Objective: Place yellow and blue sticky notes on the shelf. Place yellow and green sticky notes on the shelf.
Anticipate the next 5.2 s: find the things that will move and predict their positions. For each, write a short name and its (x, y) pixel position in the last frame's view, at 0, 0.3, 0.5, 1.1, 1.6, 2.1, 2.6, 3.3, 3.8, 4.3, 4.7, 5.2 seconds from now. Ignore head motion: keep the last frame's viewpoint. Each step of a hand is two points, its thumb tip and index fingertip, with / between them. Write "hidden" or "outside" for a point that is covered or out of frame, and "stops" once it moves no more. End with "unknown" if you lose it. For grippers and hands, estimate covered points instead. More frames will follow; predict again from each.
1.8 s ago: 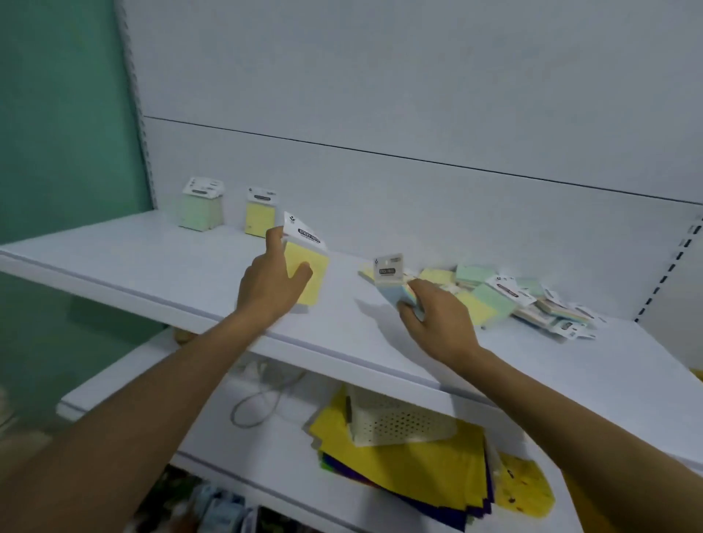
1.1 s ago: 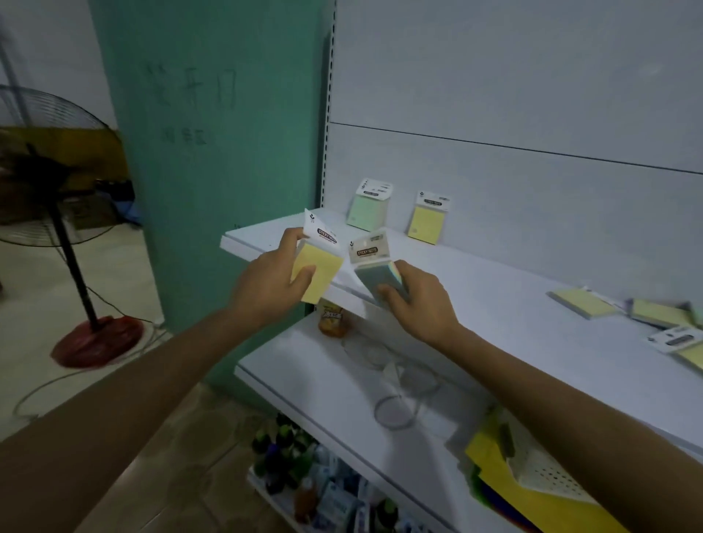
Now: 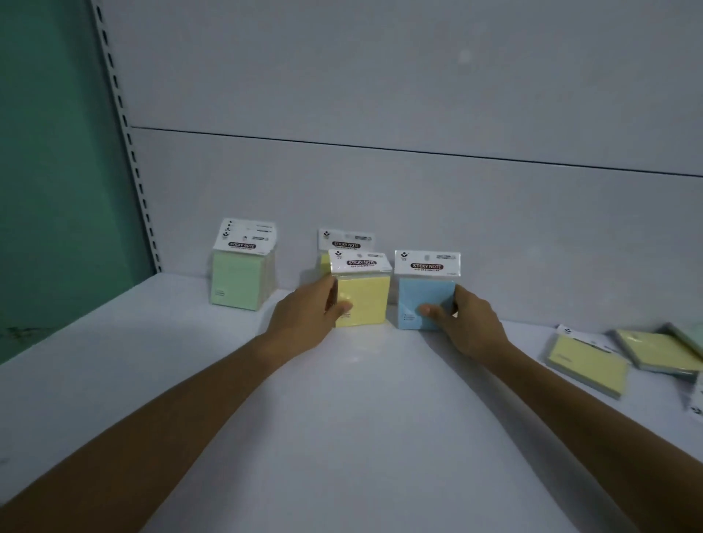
yellow sticky note pack: (360, 290) (347, 275) (347, 275) (350, 275) (350, 275) (352, 275) (355, 276) (361, 280) stops
blue sticky note pack: (426, 291) (424, 282) (423, 281) (425, 278) (428, 281) (439, 282) stops
left hand: (349, 300)/(335, 294) (335, 287)/(323, 282) (335, 286)/(317, 271) (336, 285)/(325, 287) (336, 280)/(327, 278) (334, 284)/(335, 286) (342, 286)/(335, 287) (347, 303)/(359, 267) (518, 391)/(545, 352) outside outside outside
right hand: (421, 303)/(436, 290) (413, 292)/(437, 293) (414, 292)/(444, 296) (425, 280)/(445, 293) (439, 282)/(462, 282) (452, 283)/(469, 287) (438, 282)/(467, 281) (448, 337)/(464, 332) (563, 414)/(581, 383) outside outside outside

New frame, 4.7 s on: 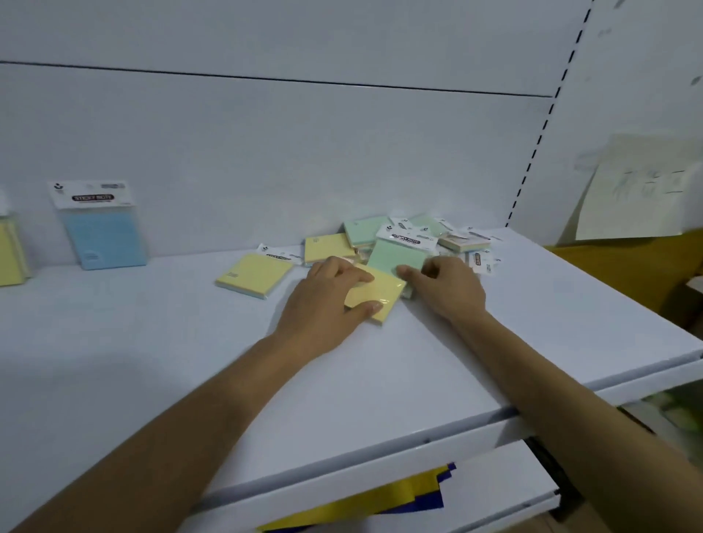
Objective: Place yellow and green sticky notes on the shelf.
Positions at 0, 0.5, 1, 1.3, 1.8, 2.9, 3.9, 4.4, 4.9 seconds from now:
yellow sticky note pack: (373, 292) (358, 256) (325, 247) (346, 265) (304, 284) outside outside stops
green sticky note pack: (399, 253) (399, 245) (381, 246) (385, 256) (328, 238) (29, 212) outside outside outside
left hand: (378, 303)/(369, 276) (364, 282)/(334, 248) (353, 268)/(275, 221) (363, 285)/(335, 230) (312, 305)/(300, 248) outside outside outside outside
right hand: (401, 266)/(430, 286) (402, 247)/(414, 266) (389, 254)/(400, 268) (391, 257)/(401, 272) (336, 249)/(334, 254) (32, 221)/(31, 194) outside outside outside

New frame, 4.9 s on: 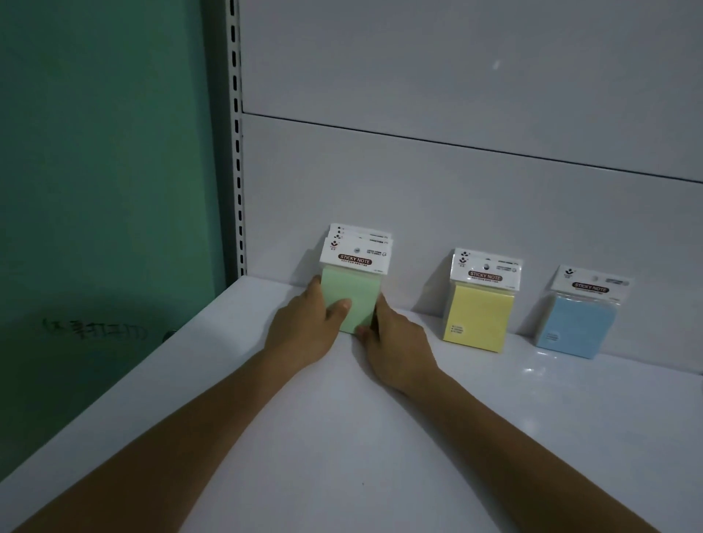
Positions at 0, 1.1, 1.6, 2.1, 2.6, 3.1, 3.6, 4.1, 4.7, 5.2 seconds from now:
yellow sticky note pack: outside outside outside outside outside outside outside outside (600, 399) (498, 317)
green sticky note pack: outside outside outside outside outside outside outside outside (643, 333) (562, 310)
left hand: (345, 296)/(331, 276) (470, 347)/(466, 298) outside outside outside outside outside outside (583, 382)/(602, 359) (468, 312)/(492, 310)
right hand: (361, 320)/(365, 290) (483, 367)/(496, 320) outside outside outside outside outside outside outside (607, 339)/(628, 327)

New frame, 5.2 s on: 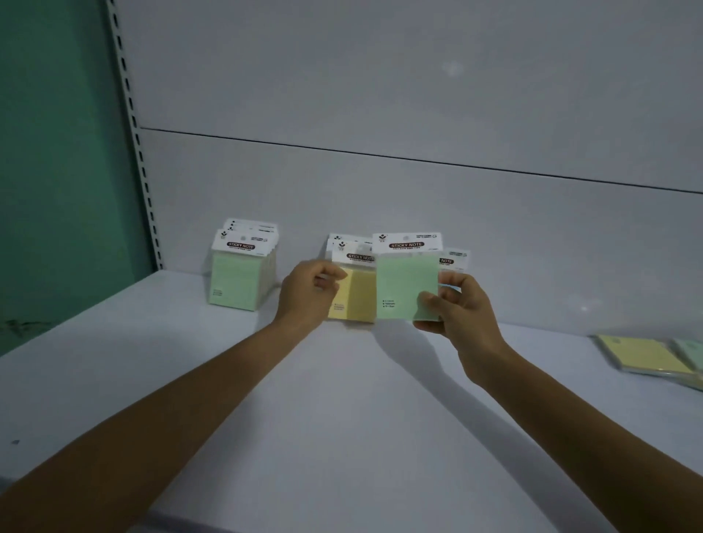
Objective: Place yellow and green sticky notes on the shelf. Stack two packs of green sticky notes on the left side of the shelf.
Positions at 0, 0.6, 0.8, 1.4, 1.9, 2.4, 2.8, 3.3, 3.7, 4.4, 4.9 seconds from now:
green sticky note pack: (408, 278) (386, 301) (381, 301) (252, 269) (241, 278) (242, 277) (242, 275) (226, 275) stops
green sticky note pack: (691, 353) (691, 353) (691, 353) (691, 353) (691, 353) (691, 353) (691, 353) (691, 353) (691, 353) (701, 385) outside
left hand: (331, 284)/(346, 280) (345, 300)/(328, 275) (342, 298)/(323, 273) (227, 260)/(224, 256) (229, 284)/(221, 271) (223, 281)/(222, 266) (226, 282)/(224, 270) (284, 254)/(264, 212) (561, 329)/(558, 295) outside outside
right hand: (423, 294)/(433, 283) (398, 317)/(404, 305) (391, 316)/(399, 305) (260, 273)/(268, 275) (236, 310)/(260, 293) (240, 306)/(257, 305) (247, 301)/(261, 295) (312, 300)/(318, 289) (582, 362)/(586, 333) outside outside

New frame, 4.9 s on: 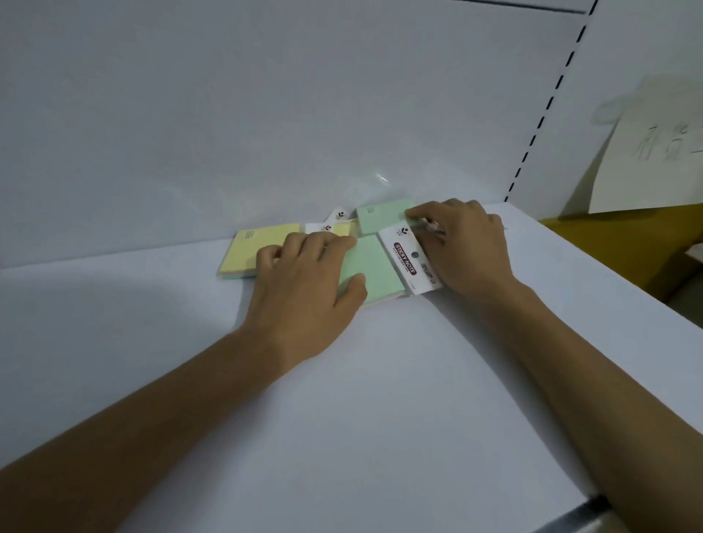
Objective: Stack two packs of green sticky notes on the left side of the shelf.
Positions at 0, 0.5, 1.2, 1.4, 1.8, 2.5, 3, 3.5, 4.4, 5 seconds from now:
green sticky note pack: (381, 267) (341, 245) (350, 286) (338, 299) outside hidden hidden hidden hidden hidden
green sticky note pack: (388, 215) (398, 176) (364, 219) (350, 223) (130, 232) outside outside outside outside outside
left hand: (360, 270)/(353, 234) (335, 230)/(315, 229) (330, 233)/(336, 187) (315, 243)/(314, 201) (58, 269)/(32, 223) unknown
right hand: (419, 222)/(409, 208) (428, 175)/(426, 167) (401, 217)/(395, 193) (391, 211)/(379, 193) (192, 225)/(149, 190) outside outside outside outside outside

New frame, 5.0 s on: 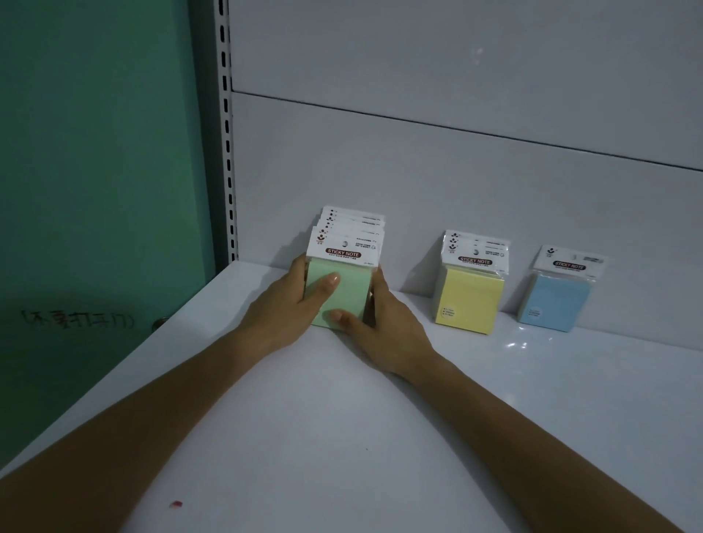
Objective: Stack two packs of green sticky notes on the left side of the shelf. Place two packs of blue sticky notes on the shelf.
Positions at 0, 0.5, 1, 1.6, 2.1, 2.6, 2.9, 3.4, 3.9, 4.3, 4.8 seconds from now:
left hand: (335, 273)/(325, 250) (347, 281)/(329, 228) (379, 335)/(382, 287) outside unknown
right hand: (330, 308)/(360, 255) (355, 300)/(381, 252) (447, 349)/(462, 308) outside unknown

